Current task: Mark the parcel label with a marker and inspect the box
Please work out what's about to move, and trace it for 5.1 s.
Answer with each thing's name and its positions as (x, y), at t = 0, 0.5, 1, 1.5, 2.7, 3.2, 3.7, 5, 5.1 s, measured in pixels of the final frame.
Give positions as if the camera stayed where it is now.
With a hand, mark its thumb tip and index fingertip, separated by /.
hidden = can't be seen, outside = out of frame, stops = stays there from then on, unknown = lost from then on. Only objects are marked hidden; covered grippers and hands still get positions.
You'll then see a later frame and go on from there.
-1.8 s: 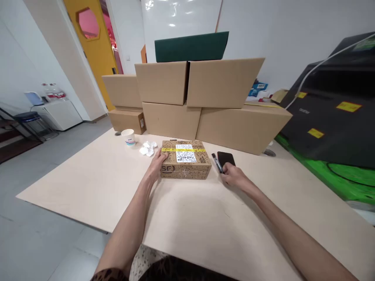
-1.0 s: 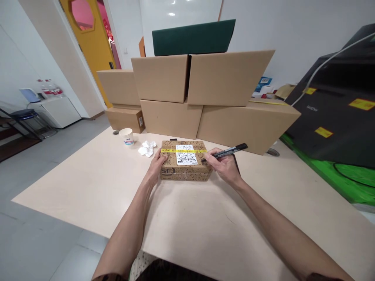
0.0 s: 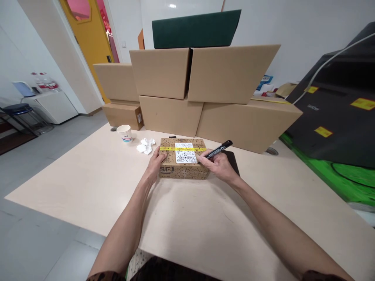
black marker pen: (217, 151) (220, 151) (224, 151) (226, 151) (213, 143) (229, 154) (215, 187) stops
black smartphone with red edge: (232, 162) (232, 162) (232, 162) (232, 162) (232, 162) (232, 162) (232, 162) (220, 159) (212, 164)
left hand: (169, 152)/(165, 144) (167, 153)/(165, 145) (167, 153)/(164, 144) (168, 153)/(165, 145) (169, 153)/(165, 144) (169, 152)/(165, 144) (168, 152)/(164, 144) (196, 172)/(202, 165) (211, 183)/(213, 174)
right hand: (197, 157)/(201, 163) (200, 155)/(205, 162) (203, 155)/(208, 162) (207, 155)/(212, 161) (196, 147)/(201, 153) (218, 154)/(227, 167) (211, 174)/(223, 183) (230, 164)/(229, 154) (221, 168)/(221, 156)

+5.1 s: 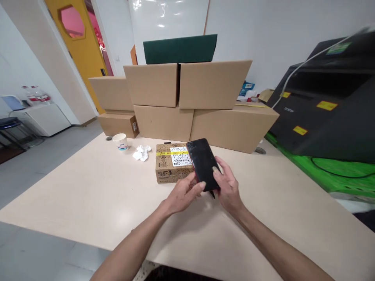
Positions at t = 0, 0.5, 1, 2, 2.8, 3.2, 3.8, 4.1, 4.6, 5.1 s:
small patterned cardboard parcel with yellow tape and white label: (177, 162) (177, 162) (177, 162) (177, 162) (177, 162) (177, 162) (177, 153) (178, 156) (177, 154) (181, 159)
black smartphone with red edge: (204, 165) (203, 168) (202, 169) (200, 167) (221, 165) stops
left hand: (205, 183)/(207, 175) (206, 187)/(206, 178) (204, 188)/(204, 178) (200, 186)/(201, 177) (153, 157)/(153, 154) (144, 153)/(144, 152) (158, 159)/(158, 151) (148, 153)/(153, 151) (146, 153)/(150, 150) (147, 153)/(155, 152)
right hand: (214, 169)/(214, 158) (209, 176)/(209, 162) (207, 178)/(207, 163) (204, 181)/(199, 173) (219, 168)/(223, 171) (225, 172)/(225, 171) (202, 155)/(193, 155) (204, 155)/(196, 155) (206, 157)/(196, 154) (207, 157)/(199, 156)

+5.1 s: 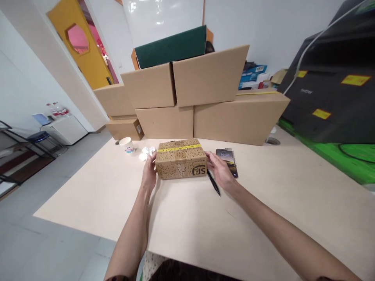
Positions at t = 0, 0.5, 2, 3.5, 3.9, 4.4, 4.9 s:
small patterned cardboard parcel with yellow tape and white label: (181, 158) (181, 152) (190, 156) (181, 156) (181, 150) (179, 160) (181, 155)
right hand: (208, 154)/(201, 154) (213, 151)/(204, 150) (213, 149)/(205, 142) (205, 157)/(202, 154) (214, 153)/(206, 153) (212, 155)/(204, 157) (205, 159)/(201, 154)

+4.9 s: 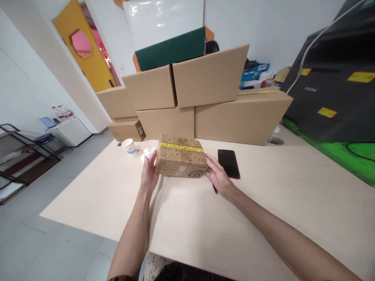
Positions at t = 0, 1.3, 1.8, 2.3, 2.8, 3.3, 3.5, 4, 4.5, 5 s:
small patterned cardboard parcel with yellow tape and white label: (181, 156) (199, 160) (182, 159) (185, 160) (190, 169) (188, 165) (183, 161) (182, 165) (178, 162) (183, 158)
left hand: (147, 154)/(156, 151) (172, 163)/(180, 161) (164, 162)/(156, 148) (146, 156)/(158, 152) (156, 158)/(158, 162) (160, 157)/(161, 152) (160, 159)/(157, 151) (162, 161)/(153, 152) (156, 161)/(153, 152) (150, 155)/(158, 149)
right hand: (206, 160)/(202, 155) (217, 162)/(207, 160) (212, 154)/(204, 154) (221, 152)/(207, 153) (221, 152)/(211, 154) (217, 153)/(210, 153) (216, 154)/(208, 154) (214, 155)/(208, 154) (203, 167)/(200, 152) (212, 151)/(198, 156)

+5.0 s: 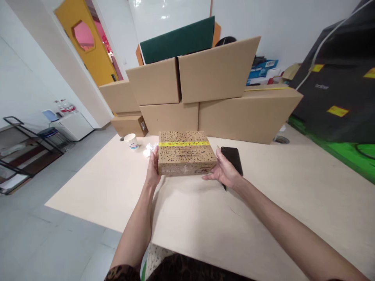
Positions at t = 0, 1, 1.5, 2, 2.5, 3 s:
small patterned cardboard parcel with yellow tape and white label: (186, 154) (187, 151) (198, 153) (202, 154) (187, 153) (190, 162)
left hand: (152, 150)/(160, 144) (164, 154)/(176, 148) (182, 164)/(176, 149) (178, 158)/(178, 151) (168, 156)/(164, 146) (157, 150)/(169, 148)
right hand: (215, 147)/(200, 152) (203, 159)/(199, 156) (215, 155)/(206, 156) unknown

